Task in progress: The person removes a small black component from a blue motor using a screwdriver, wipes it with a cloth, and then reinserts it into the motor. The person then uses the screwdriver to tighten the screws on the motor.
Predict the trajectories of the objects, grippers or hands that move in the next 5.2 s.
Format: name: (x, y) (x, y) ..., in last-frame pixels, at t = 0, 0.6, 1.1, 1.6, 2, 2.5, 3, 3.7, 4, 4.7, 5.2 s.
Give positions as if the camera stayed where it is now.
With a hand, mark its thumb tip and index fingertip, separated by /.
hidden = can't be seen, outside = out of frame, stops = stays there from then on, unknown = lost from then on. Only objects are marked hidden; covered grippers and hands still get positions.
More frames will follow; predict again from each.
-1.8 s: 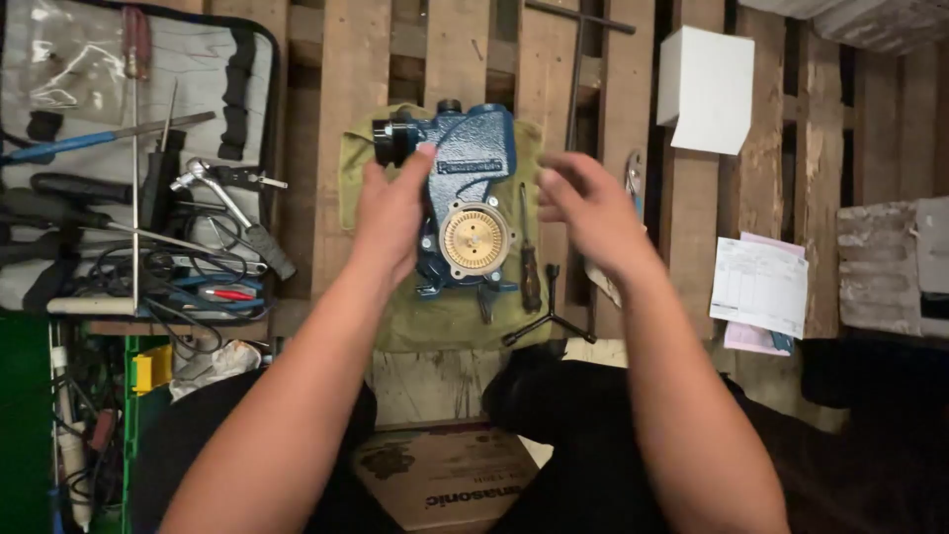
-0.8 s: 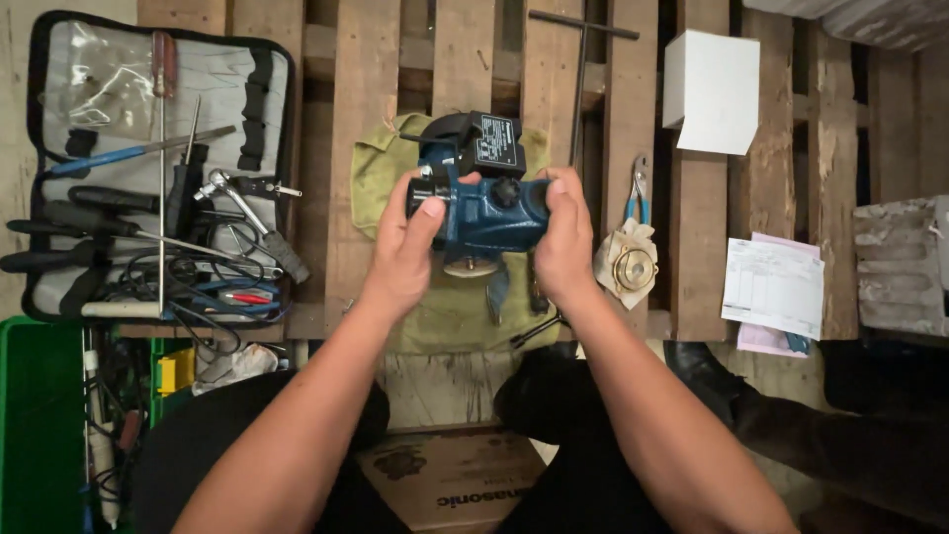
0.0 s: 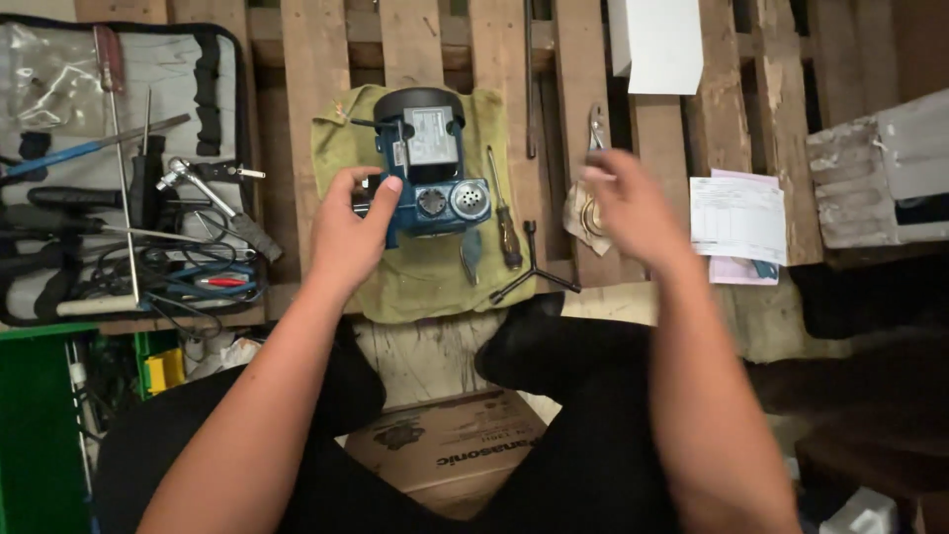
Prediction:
black and yellow screwdriver: (504, 220) (504, 220) (504, 220) (504, 220) (504, 220) (504, 220) (504, 220) (498, 204) (508, 181) (444, 244) (422, 253)
left hand: (397, 184)/(382, 174) (396, 254)/(361, 177) (391, 259)/(365, 177) (137, 229)/(116, 220) (104, 254)/(94, 248) (121, 267)/(118, 243) (3, 231)/outside (368, 202)/(367, 165) (431, 224)/(424, 171) (418, 226)/(413, 169) (426, 221)/(411, 169)
right hand: (591, 178)/(587, 161) (502, 231)/(511, 222) (493, 234)/(496, 226) (495, 236)/(494, 226) (485, 235)/(491, 224) (490, 234)/(497, 223) (523, 213)/(522, 203) (497, 238)/(516, 220) (504, 216)/(524, 194) (449, 295)/(462, 229) (421, 294)/(437, 222)

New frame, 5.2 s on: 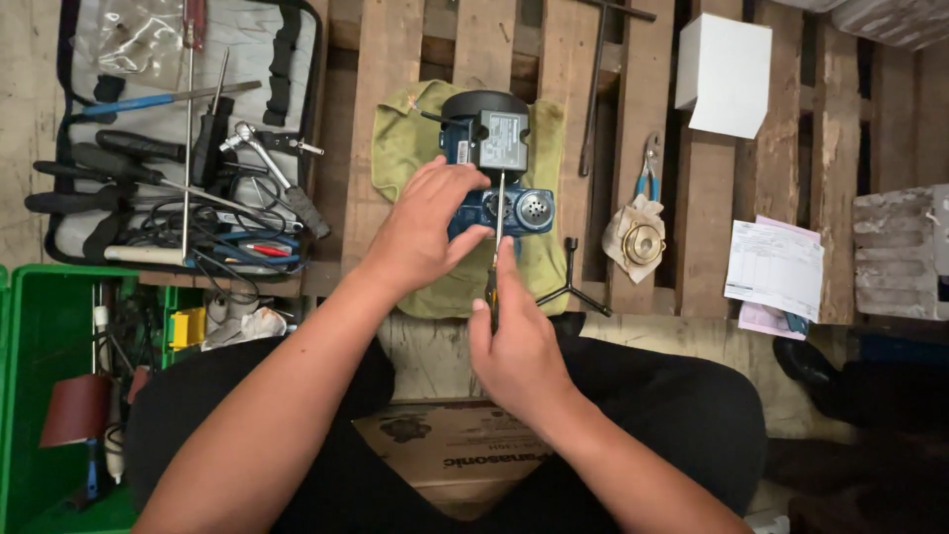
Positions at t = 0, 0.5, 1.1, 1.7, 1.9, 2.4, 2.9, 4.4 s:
black and yellow screwdriver: (495, 264) (502, 263) (573, 202) (506, 256) (508, 254) (503, 262) (610, 171) (584, 203)
left hand: (492, 230)/(489, 177) (492, 231)/(489, 164) (492, 232)/(480, 139) (490, 234)/(480, 151) (490, 232)/(481, 148) (491, 233)/(485, 151) (500, 234)/(478, 135) (513, 230)/(497, 198)
right hand: (479, 304)/(507, 235) (491, 304)/(509, 229) (600, 216)/(598, 182) (499, 308)/(511, 244) (498, 295)/(511, 240) (494, 306)/(506, 249) (617, 209)/(628, 194) (598, 255)/(600, 212)

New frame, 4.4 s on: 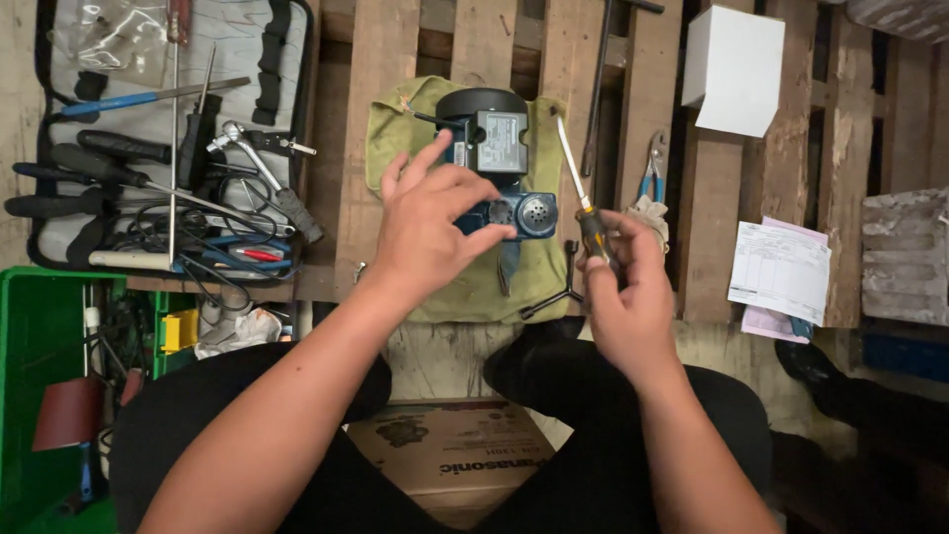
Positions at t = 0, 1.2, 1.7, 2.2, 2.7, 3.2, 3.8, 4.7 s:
black and yellow screwdriver: (586, 208) (613, 183) (628, 180) (583, 213) (574, 211) stops
left hand: (513, 233)/(497, 201) (517, 227)/(507, 191) (509, 238)/(527, 187) (518, 223)/(504, 190) (519, 237)/(519, 196) (527, 220)/(497, 202) (510, 223)/(510, 210) (513, 231)/(511, 203)
right hand: (599, 261)/(602, 216) (615, 233)/(620, 195) (624, 232)/(631, 193) (569, 257)/(587, 213) (547, 265)/(571, 221) (547, 239)/(572, 205) (550, 231)/(568, 206) (551, 229)/(560, 209)

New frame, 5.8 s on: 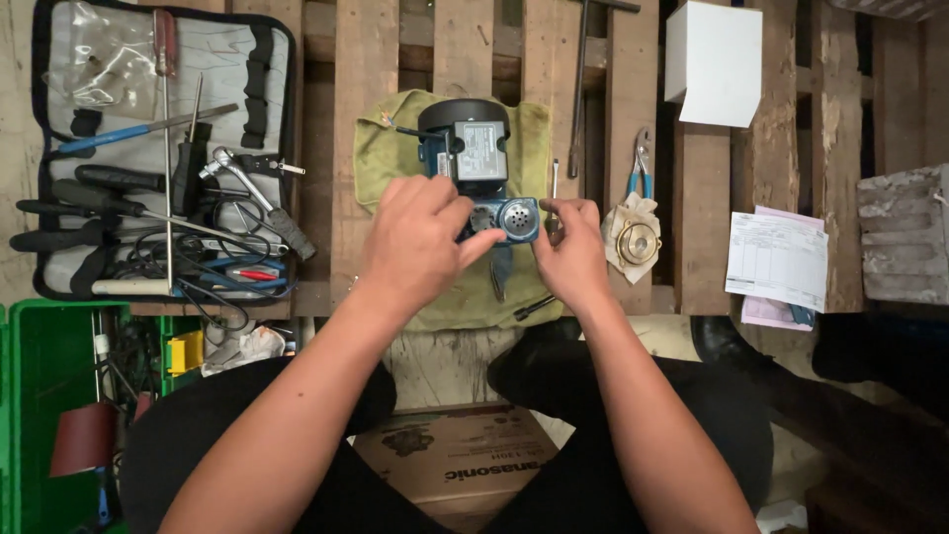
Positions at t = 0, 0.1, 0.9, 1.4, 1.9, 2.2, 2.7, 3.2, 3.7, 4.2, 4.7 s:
left hand: (508, 232)/(468, 212) (501, 236)/(476, 194) (494, 246)/(495, 203) (497, 232)/(486, 203) (472, 245)/(493, 213) (487, 240)/(487, 206) (496, 243)/(492, 208) (502, 235)/(480, 204) (489, 235)/(481, 205) (483, 246)/(494, 209) (507, 232)/(463, 210)

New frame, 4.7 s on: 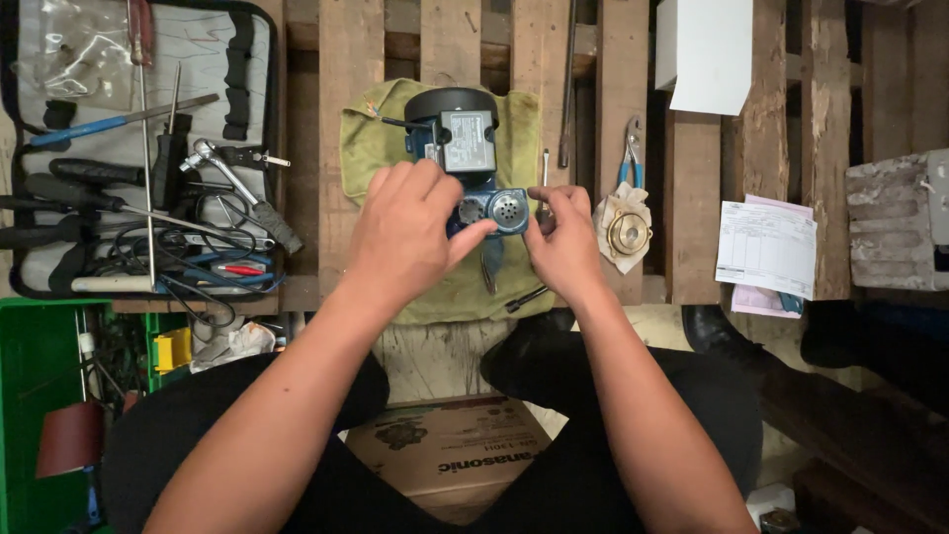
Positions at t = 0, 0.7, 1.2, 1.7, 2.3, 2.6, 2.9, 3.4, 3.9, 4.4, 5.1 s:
small black plug: (472, 211) (476, 218) (462, 172) (490, 217) (492, 244) (495, 249) (498, 253) (492, 243) (366, 172) (414, 207) (468, 247)
left hand: (498, 223)/(453, 200) (510, 225)/(468, 198) (461, 187)/(468, 149) (488, 240)/(488, 186) (488, 263)/(497, 227) (494, 262)/(502, 230) (495, 265)/(502, 234) (492, 260)/(496, 226) (361, 177)/(387, 164) (409, 200)/(415, 207) (453, 236)/(453, 257)
right hand: (529, 221)/(531, 196) (527, 217)/(529, 194) (557, 185)/(557, 154) (499, 231)/(504, 197) (510, 240)/(505, 223) (521, 236)/(504, 226) (519, 241)/(504, 227) (534, 225)/(523, 223) (578, 191)/(587, 222) (581, 185)/(589, 217) (480, 248)/(482, 243)

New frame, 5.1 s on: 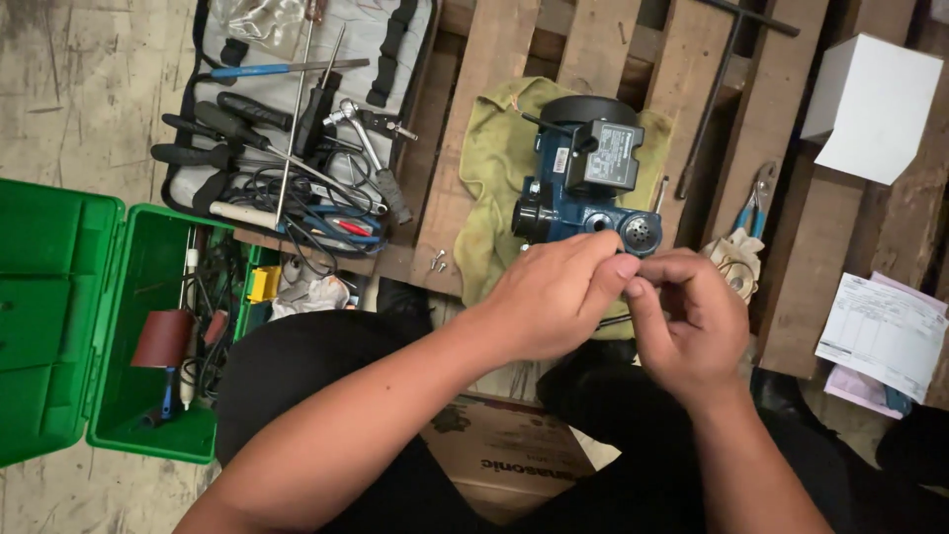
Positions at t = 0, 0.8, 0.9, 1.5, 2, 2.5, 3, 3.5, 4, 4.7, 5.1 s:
small black plug: (626, 276) (643, 276) (650, 281) (654, 284) (639, 227) (646, 235) (668, 249) (667, 249) (664, 239) (656, 228) (646, 232)
round brass cover: (737, 276) (737, 276) (737, 276) (737, 276) (748, 286) (757, 290) (735, 366) (740, 357) (779, 318) (600, 296) (616, 299)
small beige rag: (733, 261) (733, 261) (733, 261) (733, 261) (754, 276) (782, 278) (800, 295) stops
left hand: (630, 265)/(605, 280) (639, 281)/(667, 256) (646, 290)/(678, 255) (660, 299)/(691, 258) (631, 240)/(653, 199) (638, 248)/(661, 207) (658, 259)/(683, 221) (658, 259)/(683, 221) (651, 250)/(677, 211) (645, 241)/(672, 202) (634, 242)/(666, 206)
right hand: (634, 279)/(636, 274) (646, 289)/(628, 305) (672, 280)/(644, 306) (676, 285)/(673, 282) (748, 289)/(749, 284) (723, 293)/(772, 288) (706, 345)/(732, 362) (723, 340)/(747, 348) (751, 321)/(769, 290) (567, 312)/(576, 296) (777, 289)/(799, 299)

